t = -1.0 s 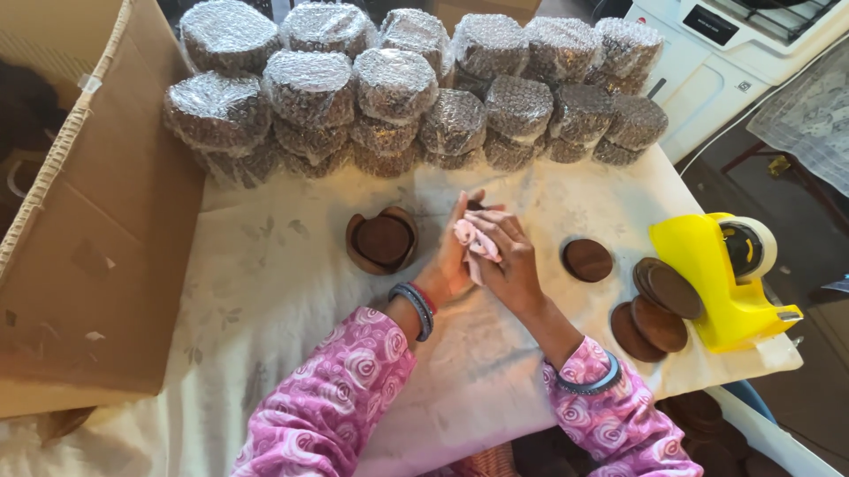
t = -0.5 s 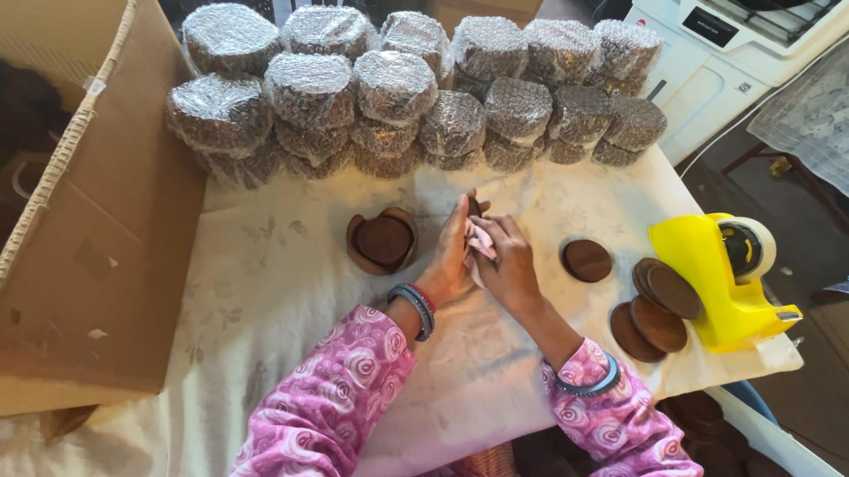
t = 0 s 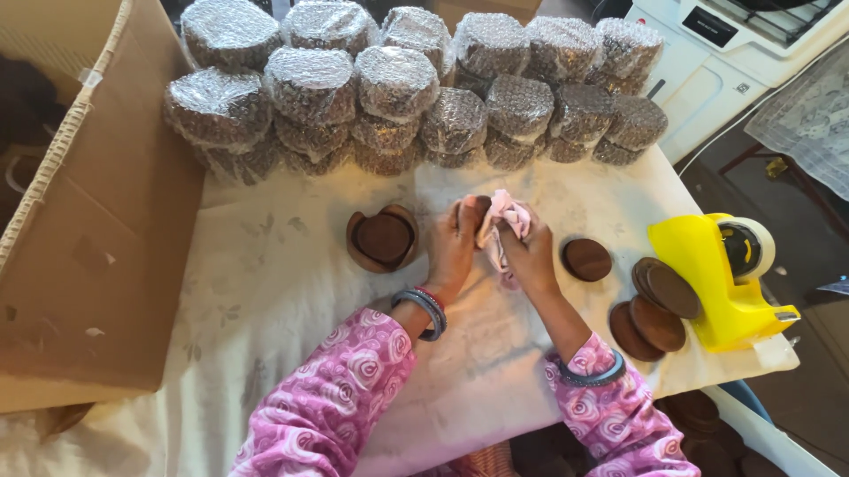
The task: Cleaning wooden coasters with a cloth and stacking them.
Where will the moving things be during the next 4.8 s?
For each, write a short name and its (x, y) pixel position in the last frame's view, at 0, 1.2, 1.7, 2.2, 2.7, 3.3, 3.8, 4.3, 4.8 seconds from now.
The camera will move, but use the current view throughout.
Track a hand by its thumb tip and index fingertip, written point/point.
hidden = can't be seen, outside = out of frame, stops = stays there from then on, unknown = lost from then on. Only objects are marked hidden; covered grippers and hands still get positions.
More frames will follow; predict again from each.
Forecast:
round dark wooden coaster: (482, 215) (459, 227) (489, 235) (476, 233) (469, 222) (472, 232) (483, 221) (484, 209) (493, 204)
pink cloth: (503, 228) (485, 240) (499, 224) (487, 227) (479, 236) (484, 230) (492, 233) (497, 241) (515, 230)
left hand: (476, 201)/(484, 216) (443, 194)/(463, 196) (489, 210)/(503, 225) (466, 201)/(485, 214) (454, 195)/(471, 212) (471, 198)/(486, 186) (471, 200)/(492, 195) (477, 199)/(487, 198) (481, 198)/(477, 195)
right hand: (501, 221)/(500, 206) (489, 246)/(479, 220) (498, 229)/(498, 199) (483, 237)/(485, 204) (476, 244)/(484, 206) (482, 239)/(482, 204) (489, 241)/(485, 211) (495, 224)/(489, 214) (515, 214)/(508, 204)

